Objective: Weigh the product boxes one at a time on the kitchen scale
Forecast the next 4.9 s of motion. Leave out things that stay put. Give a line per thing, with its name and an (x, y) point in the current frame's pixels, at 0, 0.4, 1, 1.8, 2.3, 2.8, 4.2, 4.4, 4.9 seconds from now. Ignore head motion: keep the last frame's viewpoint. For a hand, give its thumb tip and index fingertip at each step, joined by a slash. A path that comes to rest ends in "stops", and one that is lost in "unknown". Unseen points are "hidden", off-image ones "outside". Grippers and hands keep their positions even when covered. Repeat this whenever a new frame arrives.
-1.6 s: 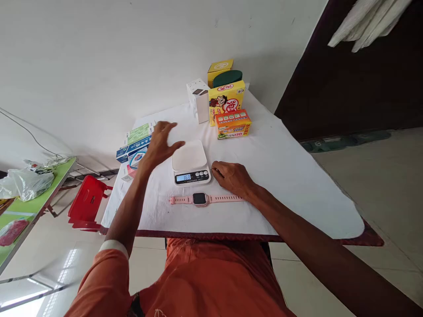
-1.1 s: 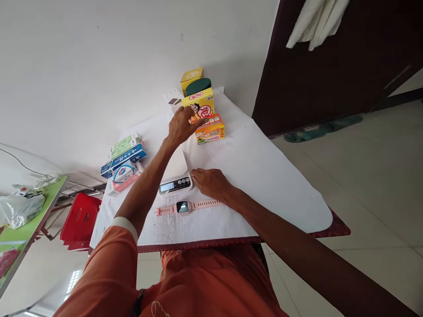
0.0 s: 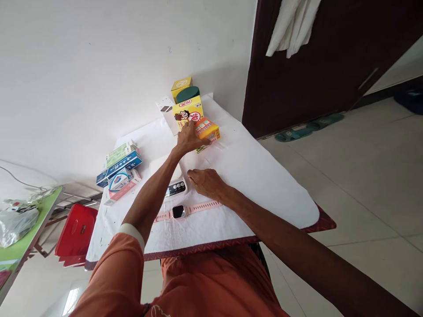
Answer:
small orange box: (207, 134) (168, 151) (161, 165) (160, 165) (164, 164) (153, 134) (147, 145) stops
yellow cartoon snack box: (188, 112) (188, 112) (188, 112) (188, 112) (188, 112) (188, 112) (180, 122) (158, 147) (155, 156)
left hand: (208, 143)/(197, 125) (170, 165)/(165, 141) (165, 171)/(157, 150) (140, 169)/(137, 162) (169, 174)/(163, 152) (157, 136)/(148, 129) (174, 121)/(167, 110) (155, 144)/(151, 132) (152, 157)/(145, 137)

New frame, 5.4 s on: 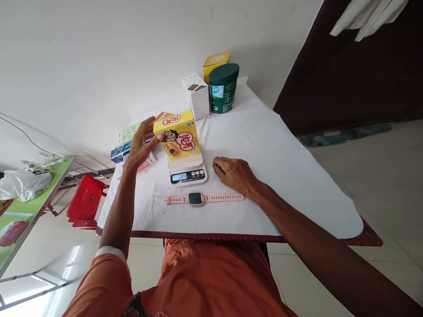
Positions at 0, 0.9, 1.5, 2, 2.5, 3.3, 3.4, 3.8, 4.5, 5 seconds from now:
yellow cartoon snack box: (178, 137) (130, 115) (133, 135) stops
white printed box: (197, 96) (197, 96) (197, 96) (197, 96) (190, 107) (171, 137) (173, 143) (179, 145) (181, 145) (166, 149)
left hand: (162, 135)/(158, 119) (129, 127)/(120, 117) (137, 146)/(130, 135) (165, 151)/(166, 142) (166, 154)/(169, 146) (157, 152)/(168, 150) (157, 152)/(168, 149) (158, 152)/(168, 149) (164, 154)/(168, 148) (116, 155)/(122, 140)
right hand: (216, 165)/(216, 172) (217, 165)/(217, 172) (216, 165)/(216, 170) (191, 121)/(208, 102) unknown

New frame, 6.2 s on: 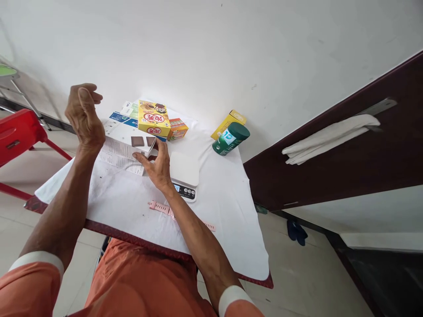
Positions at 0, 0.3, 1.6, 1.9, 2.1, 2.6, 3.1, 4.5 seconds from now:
white printed box: (127, 148) (125, 146) (123, 136) stops
green canister: (230, 138) (230, 138) (230, 138) (231, 137) (231, 138) (234, 141) (198, 154) (213, 131)
left hand: (79, 92)/(99, 88) (60, 91)/(93, 105) (130, 122)/(128, 95) (175, 158)/(180, 137) (168, 151)/(173, 132) (155, 134)/(160, 124) (164, 147)/(168, 133) (162, 149)/(176, 139)
right hand: (132, 152)/(151, 136) (132, 153)/(151, 137) (212, 139)/(234, 133) (225, 133)/(249, 133) (224, 134)/(246, 132) (230, 142)/(249, 135) (194, 159)/(212, 142) (208, 132)/(229, 118)

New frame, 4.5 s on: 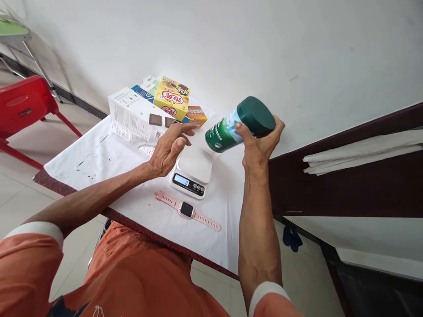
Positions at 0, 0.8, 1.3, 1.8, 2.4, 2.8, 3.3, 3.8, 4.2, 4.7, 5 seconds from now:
green canister: (239, 125) (211, 112) stops
tall yellow COME ON box: (257, 116) (257, 116) (257, 116) (255, 117) (272, 125) (225, 145) (218, 147) (217, 147) (217, 147) (219, 146) (251, 131)
left hand: (181, 140)/(196, 129) (189, 146)/(202, 135) (193, 149)/(200, 146) (190, 150)/(197, 150) (189, 146)/(194, 145) (184, 147)/(184, 136) (185, 146)/(184, 139) stops
right hand: (233, 126)/(260, 112) (205, 111)/(227, 106) (248, 113)/(275, 112) (250, 112)/(273, 113) (279, 128)/(297, 125) (230, 147)/(252, 133) (215, 157)/(252, 134) (251, 180)/(244, 178) (243, 178)/(246, 172) (216, 153)/(248, 144) (248, 132)/(279, 134)

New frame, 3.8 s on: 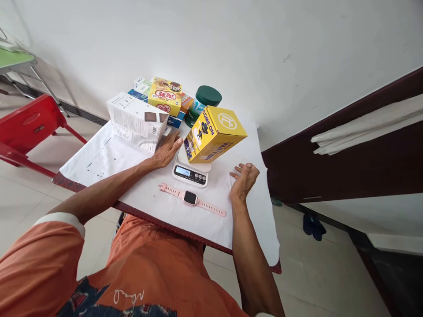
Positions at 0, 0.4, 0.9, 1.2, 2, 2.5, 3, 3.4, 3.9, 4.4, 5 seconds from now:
white printed box: (137, 122) (137, 122) (137, 122) (137, 122) (137, 122) (137, 122) (137, 125) (143, 98) (235, 120) (219, 142) (218, 144)
tall yellow COME ON box: (213, 136) (213, 136) (214, 134) (243, 116) (228, 112) stops
right hand: (250, 164)/(246, 164) (241, 161)/(245, 157) (209, 139)/(241, 128) (240, 117)/(271, 115) (220, 116)/(253, 109) (138, 134)/(149, 107) (142, 134)/(145, 107) (147, 107)/(160, 75) (240, 130)/(264, 97) (220, 146)/(234, 128) (230, 143)/(242, 127)

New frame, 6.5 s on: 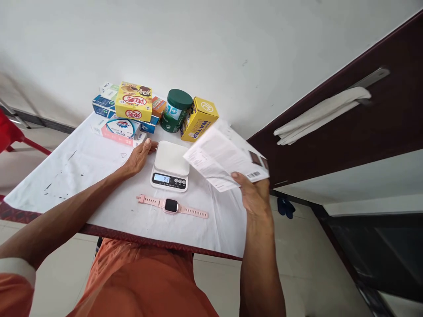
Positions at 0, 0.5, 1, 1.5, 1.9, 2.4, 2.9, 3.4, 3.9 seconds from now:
white printed box: (225, 157) (224, 141) (223, 129) (222, 118) stops
tall yellow COME ON box: (199, 119) (199, 119) (199, 119) (198, 117) (218, 121) (189, 143) stops

